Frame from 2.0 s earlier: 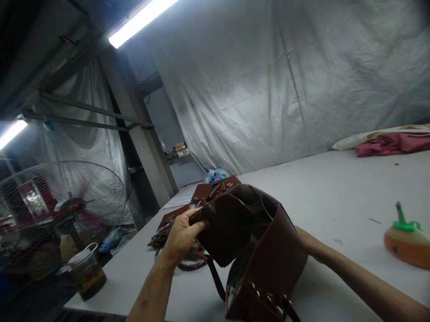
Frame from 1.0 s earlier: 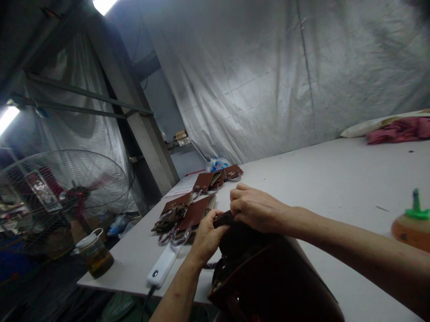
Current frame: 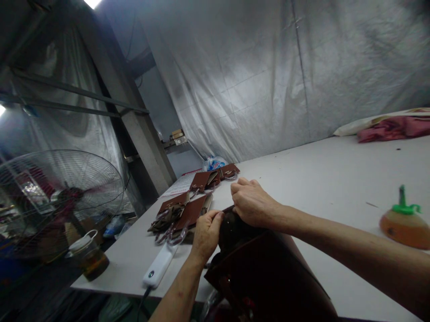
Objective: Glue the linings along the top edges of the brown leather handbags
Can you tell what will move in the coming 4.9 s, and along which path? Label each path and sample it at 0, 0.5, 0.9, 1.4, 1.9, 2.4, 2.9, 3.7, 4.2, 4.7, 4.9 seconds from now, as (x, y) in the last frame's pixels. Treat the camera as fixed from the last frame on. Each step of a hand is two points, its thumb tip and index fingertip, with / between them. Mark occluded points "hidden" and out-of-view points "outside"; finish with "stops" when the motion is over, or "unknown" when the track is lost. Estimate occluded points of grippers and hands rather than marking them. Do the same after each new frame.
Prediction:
brown leather handbag: (263, 271) (276, 267) (274, 267) (272, 261) (256, 257) stops
left hand: (223, 213)/(227, 221) (224, 214)/(228, 223) (226, 217)/(229, 223) (241, 211)/(236, 218) (227, 217)/(223, 223) (230, 219)/(222, 225) (229, 218)/(221, 225) (236, 213)/(234, 212) (237, 213)/(236, 211) stops
right hand: (237, 208)/(241, 211) (260, 203)/(261, 208) (259, 201)/(260, 206) (255, 200)/(255, 200) (246, 205)/(249, 202) (251, 195)/(250, 199) (253, 194)/(249, 197) (245, 199)/(240, 200) (244, 201)/(238, 202) (245, 199)/(244, 203) (245, 199)/(243, 202)

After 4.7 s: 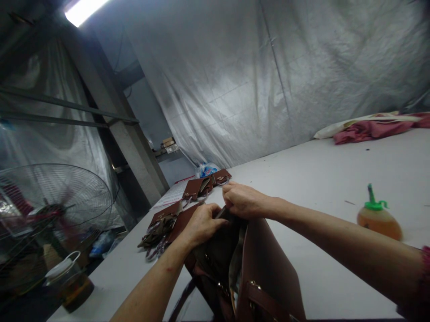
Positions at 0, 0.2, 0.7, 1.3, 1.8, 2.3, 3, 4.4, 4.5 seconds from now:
brown leather handbag: (245, 267) (244, 266) (245, 265) (241, 263) (242, 270) (224, 249) (226, 256) (232, 255) (232, 255)
left hand: (227, 223)/(226, 220) (227, 223)/(226, 221) (230, 214)/(226, 222) (212, 215)/(209, 222) (215, 219)/(216, 223) (189, 217)/(186, 223) (190, 220)/(198, 207) (202, 213)/(201, 220) (202, 214)/(201, 219)
right hand: (233, 207)/(232, 211) (233, 207)/(231, 210) (232, 207)/(229, 208) (225, 211)/(227, 199) (232, 241)/(222, 212) (251, 237)/(245, 209) (247, 217)/(236, 211) (248, 205)/(244, 204) (246, 206)/(245, 208)

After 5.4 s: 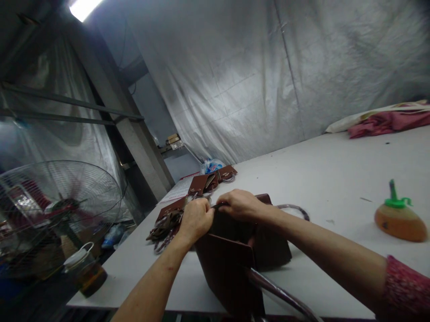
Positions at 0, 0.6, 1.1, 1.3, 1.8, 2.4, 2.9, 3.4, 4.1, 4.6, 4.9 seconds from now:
brown leather handbag: (239, 250) (250, 249) (250, 251) (251, 250) (250, 251) (250, 250) (250, 250) (250, 251) (246, 251) (244, 250) (246, 254)
left hand: (211, 209)/(209, 215) (207, 222)/(208, 214) (209, 218)/(208, 216) (208, 217)/(208, 215) (206, 218)/(208, 215) (208, 216)/(208, 215) (206, 219)/(209, 214) (211, 218)/(210, 216) (206, 217)/(203, 219) (210, 213)/(209, 217) (211, 213)/(210, 218)
right hand: (222, 207)/(221, 208) (235, 202)/(233, 205) (234, 203)/(229, 206) (225, 208)/(217, 207) (215, 211)/(209, 215) (213, 210)/(212, 214) (213, 211)/(213, 213) (214, 209)/(216, 210) (217, 206)/(215, 206) (215, 208)/(212, 212) (223, 211)/(220, 213)

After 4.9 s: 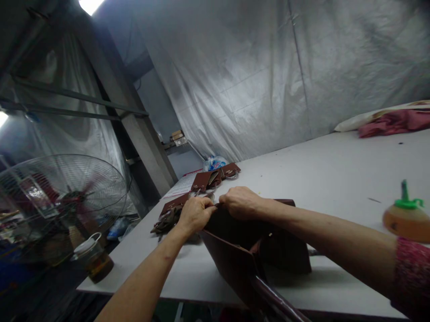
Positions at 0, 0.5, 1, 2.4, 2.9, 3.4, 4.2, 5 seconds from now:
brown leather handbag: (250, 249) (243, 247) (246, 241) hidden hidden (210, 173) stops
brown leather handbag: (197, 237) (197, 237) (197, 237) (197, 237) (197, 237) (197, 237) (198, 211) (238, 200)
left hand: (215, 208)/(215, 213) (219, 209)/(216, 213) (221, 204)/(222, 205) (230, 248)/(232, 251) (234, 251)/(234, 254) (231, 246)/(233, 253) (197, 231)/(199, 222) (218, 201)/(216, 202)
right hand: (227, 206)/(225, 208) (235, 210)/(234, 210) (277, 202)/(271, 207) unknown

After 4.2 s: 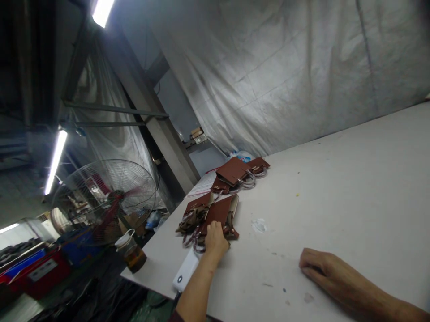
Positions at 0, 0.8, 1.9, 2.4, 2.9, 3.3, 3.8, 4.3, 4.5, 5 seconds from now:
brown leather handbag: (219, 217) (262, 215) (315, 252) (299, 262) (283, 259) (292, 262) (291, 265) (285, 265) stops
left hand: (220, 236)/(222, 227) (242, 210)/(239, 210) unknown
right hand: (303, 266)/(308, 275) (309, 261)/(300, 224) (299, 232)/(287, 210) unknown

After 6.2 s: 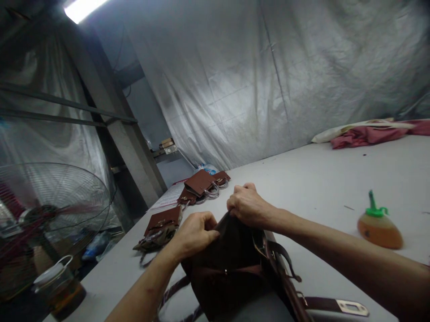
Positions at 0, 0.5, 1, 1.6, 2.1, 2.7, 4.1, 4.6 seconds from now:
brown leather handbag: (235, 267) (234, 264) (235, 265) (246, 265) (243, 264) (245, 263) stops
left hand: (220, 233)/(219, 232) (222, 224)/(222, 224) (225, 225)/(223, 224) (230, 217)/(233, 216) (229, 219)/(235, 214) (228, 219)/(231, 216) (228, 219)/(235, 214) (230, 212)/(227, 214)
right hand: (235, 211)/(235, 217) (240, 207)/(232, 203) (238, 207)/(235, 212) (242, 204)/(238, 206) (239, 204)/(232, 203) (237, 206)/(230, 212) (237, 207)/(236, 211) (235, 203)/(231, 203)

